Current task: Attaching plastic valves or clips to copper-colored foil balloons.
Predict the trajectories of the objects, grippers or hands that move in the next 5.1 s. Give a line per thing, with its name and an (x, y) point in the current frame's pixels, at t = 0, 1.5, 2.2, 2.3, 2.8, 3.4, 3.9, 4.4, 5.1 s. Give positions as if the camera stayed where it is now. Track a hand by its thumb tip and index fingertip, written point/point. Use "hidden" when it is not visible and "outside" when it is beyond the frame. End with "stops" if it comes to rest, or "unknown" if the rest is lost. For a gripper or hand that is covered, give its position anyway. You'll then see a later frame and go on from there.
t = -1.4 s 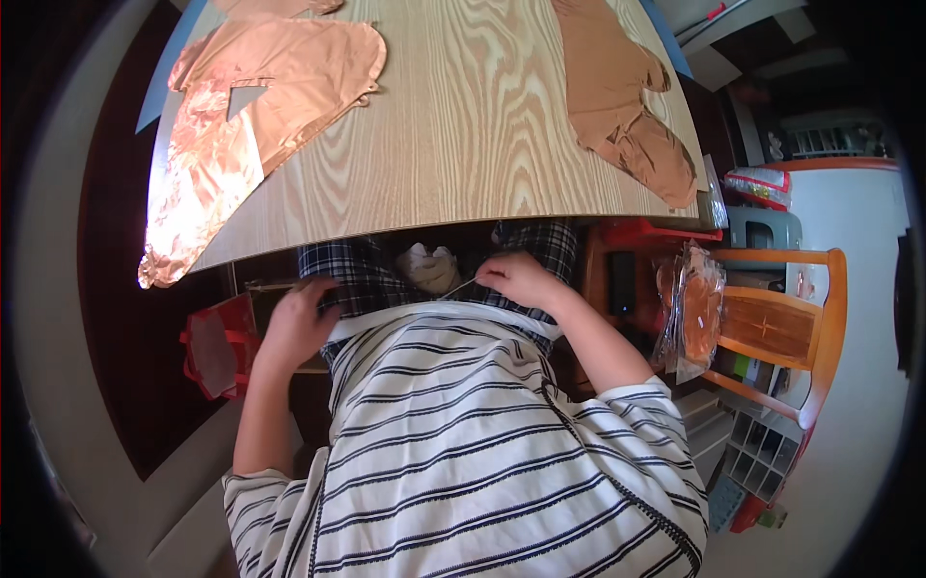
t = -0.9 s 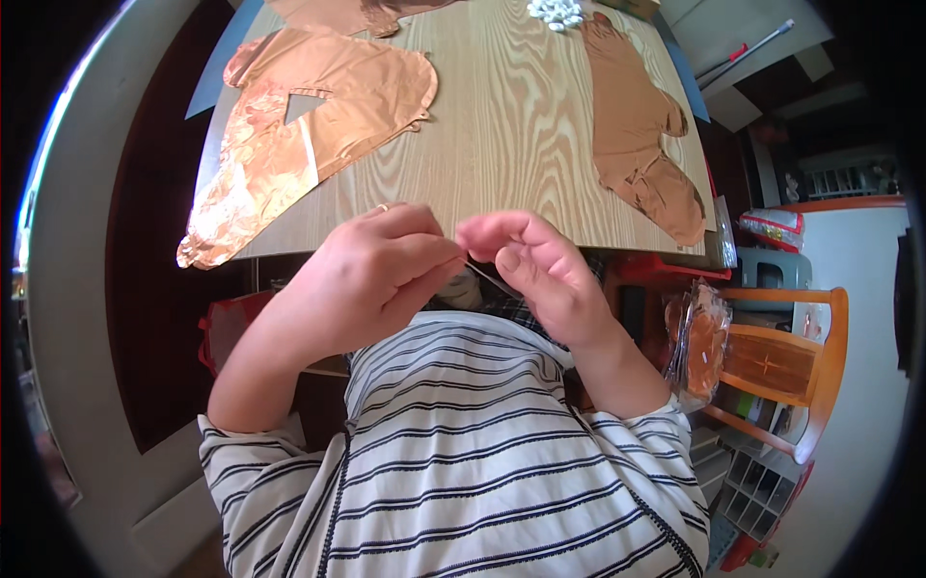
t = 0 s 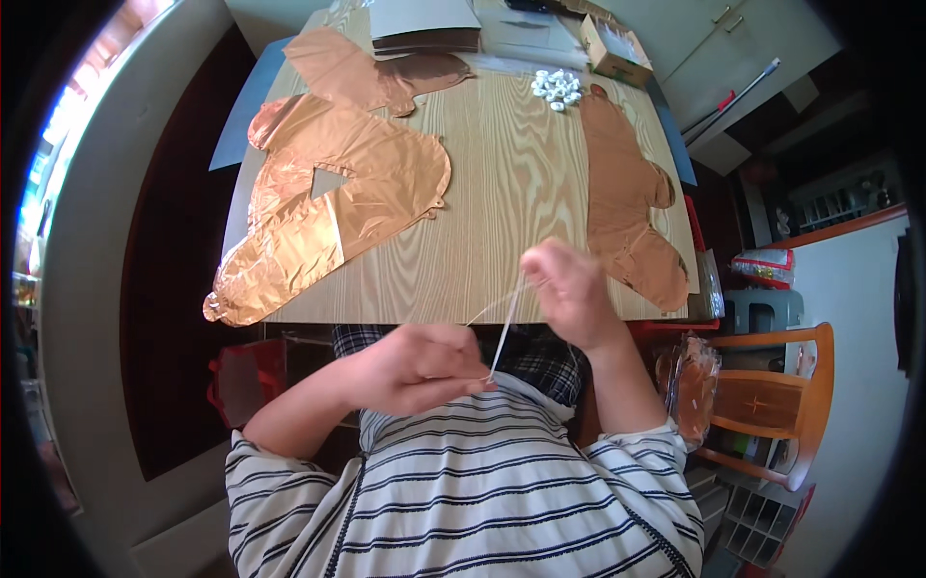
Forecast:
white ribbon: (501, 344) (486, 282) (468, 275) (494, 303) (480, 275) (501, 309) (472, 265) (461, 257) (476, 285)
left hand: (465, 360)/(479, 359) (470, 309)/(491, 293) (454, 277)/(470, 269) (467, 303)/(480, 300) (462, 291)/(483, 281) (464, 304)/(485, 294) (459, 282)/(473, 275) (459, 289)/(475, 279) (458, 294)/(474, 286)
right hand: (517, 289)/(523, 285) (493, 287)/(500, 290) (479, 310)/(481, 312) (494, 264)/(500, 266) (484, 314)/(485, 310) (496, 297)/(499, 301) (485, 331)/(490, 333) (482, 310)/(481, 313) (479, 311)/(485, 308)

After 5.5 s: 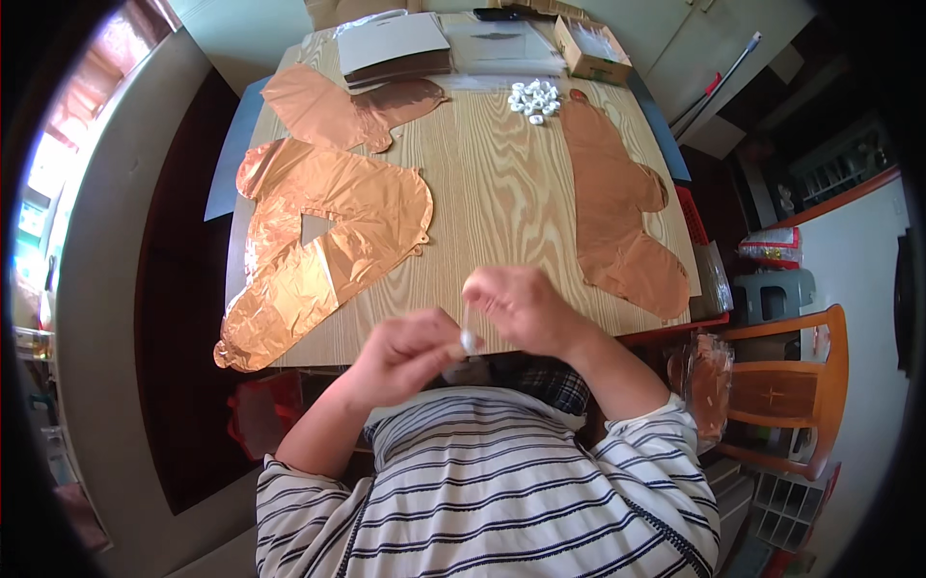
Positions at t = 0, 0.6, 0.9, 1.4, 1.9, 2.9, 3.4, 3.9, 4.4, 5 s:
white ribbon: (469, 341) (470, 328) (459, 308) (452, 323) (471, 350) (488, 360) (539, 183) (545, 123) hidden hidden
left hand: (451, 342)/(468, 336) (456, 333)/(472, 326) (454, 322)/(467, 313) (449, 331)/(457, 333) (470, 357)/(473, 362) (483, 367)/(488, 362) (456, 297)/(466, 273) (438, 312)/(447, 295) (339, 298)/(335, 283) (329, 290)/(314, 269)
right hand: (467, 314)/(476, 312) (466, 310)/(477, 311) (458, 333)/(484, 334) (473, 344)/(478, 351) (483, 357)/(476, 345) (500, 365)/(501, 352) (538, 181)/(541, 181) (548, 120)/(553, 120) (550, 210)/(553, 193) (512, 272)/(516, 257)

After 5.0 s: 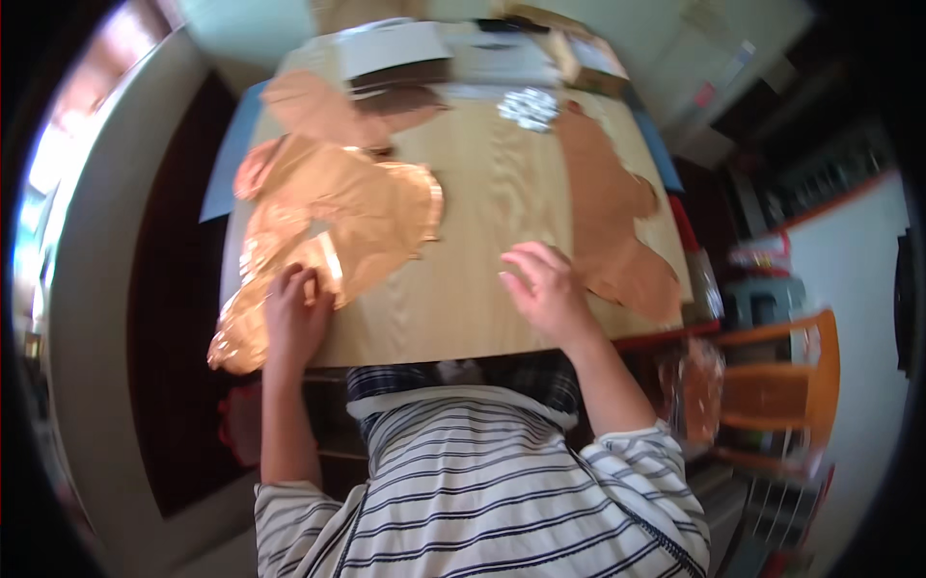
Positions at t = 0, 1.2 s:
left hand: (326, 295)/(311, 274) (351, 311)/(359, 292)
right hand: (508, 275)/(512, 261) (676, 401)/(685, 402)

